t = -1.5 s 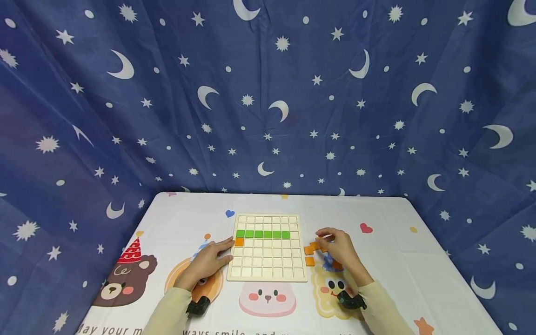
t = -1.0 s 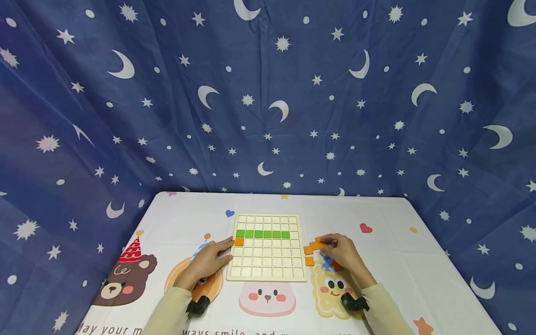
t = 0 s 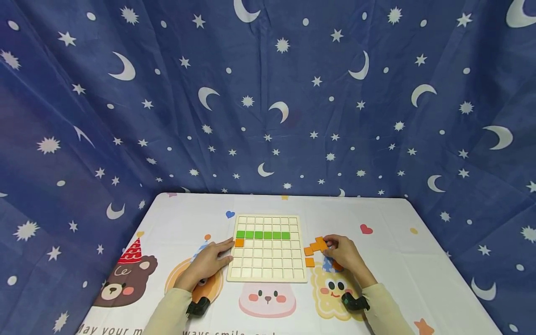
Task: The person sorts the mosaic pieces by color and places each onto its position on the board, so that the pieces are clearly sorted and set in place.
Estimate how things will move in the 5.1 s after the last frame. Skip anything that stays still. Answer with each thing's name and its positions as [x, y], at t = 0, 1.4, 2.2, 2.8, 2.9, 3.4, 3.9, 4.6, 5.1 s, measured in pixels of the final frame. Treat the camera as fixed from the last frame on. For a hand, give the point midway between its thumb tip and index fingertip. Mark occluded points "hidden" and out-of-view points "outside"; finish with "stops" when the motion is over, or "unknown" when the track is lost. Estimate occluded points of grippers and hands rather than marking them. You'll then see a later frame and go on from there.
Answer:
orange square mosaic tile: [322, 246] [323, 246] [323, 246] [324, 247] [324, 247] [324, 248] [320, 242] [298, 236] [282, 236]
right hand: [323, 246] [322, 246] [323, 246] [323, 247] [324, 247] [325, 248] [321, 242] [299, 235] [283, 235]

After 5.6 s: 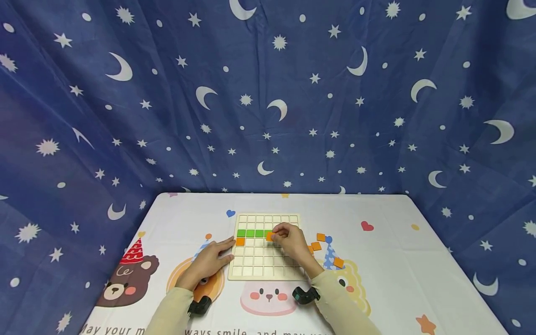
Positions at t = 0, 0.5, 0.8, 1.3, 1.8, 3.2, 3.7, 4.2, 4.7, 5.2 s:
orange square mosaic tile: [271, 236] [257, 237] [253, 238] [250, 240] stops
right hand: [271, 235] [259, 237] [254, 236] [251, 238] [251, 240] [271, 222] [288, 222] [306, 227] [318, 233] [323, 236]

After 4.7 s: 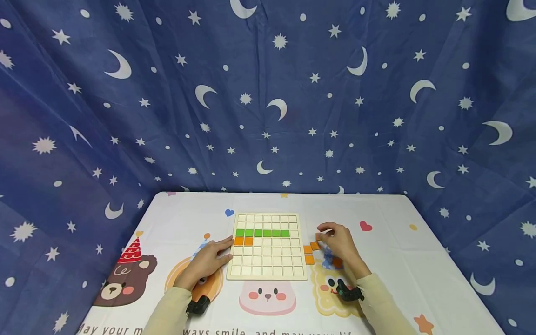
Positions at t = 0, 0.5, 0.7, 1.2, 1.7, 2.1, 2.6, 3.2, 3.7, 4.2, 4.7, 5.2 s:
orange square mosaic tile: [319, 237] [319, 237] [319, 236] [320, 235] [321, 236] [320, 234] [311, 231] [294, 230] [278, 234] [266, 236] [259, 237] [258, 240]
right hand: [317, 232] [321, 235] [321, 235] [321, 237] [324, 235] [322, 232] [313, 230] [296, 230] [279, 235] [266, 235] [260, 236] [259, 238]

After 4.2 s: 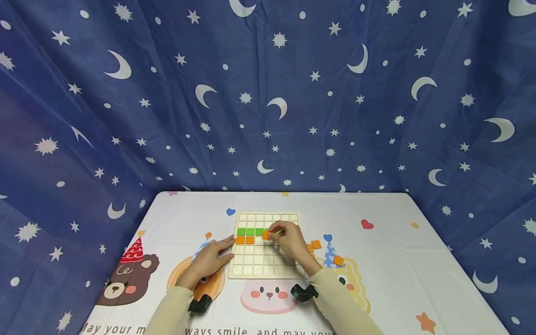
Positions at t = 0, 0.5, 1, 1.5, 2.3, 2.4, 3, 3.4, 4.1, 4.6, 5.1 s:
right hand: [268, 234] [261, 235] [260, 237] [260, 239] [266, 227] [267, 225] [279, 222] [290, 222] [317, 226] [334, 230] [337, 243]

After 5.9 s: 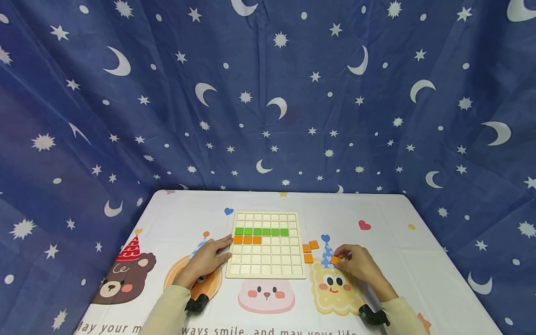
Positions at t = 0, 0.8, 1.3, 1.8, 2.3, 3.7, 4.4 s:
orange square mosaic tile: [336, 260] [333, 252] [328, 240] [315, 234] [300, 232] [271, 236] [267, 238]
right hand: [335, 261] [331, 251] [326, 239] [314, 232] [299, 230] [271, 235] [268, 236]

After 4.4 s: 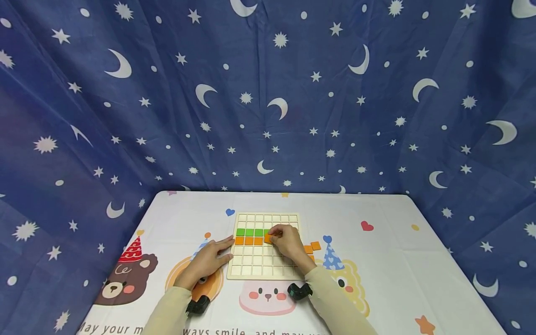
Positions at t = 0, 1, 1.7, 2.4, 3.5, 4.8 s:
right hand: [269, 237] [270, 234] [288, 230] [307, 235] [316, 244] [317, 239]

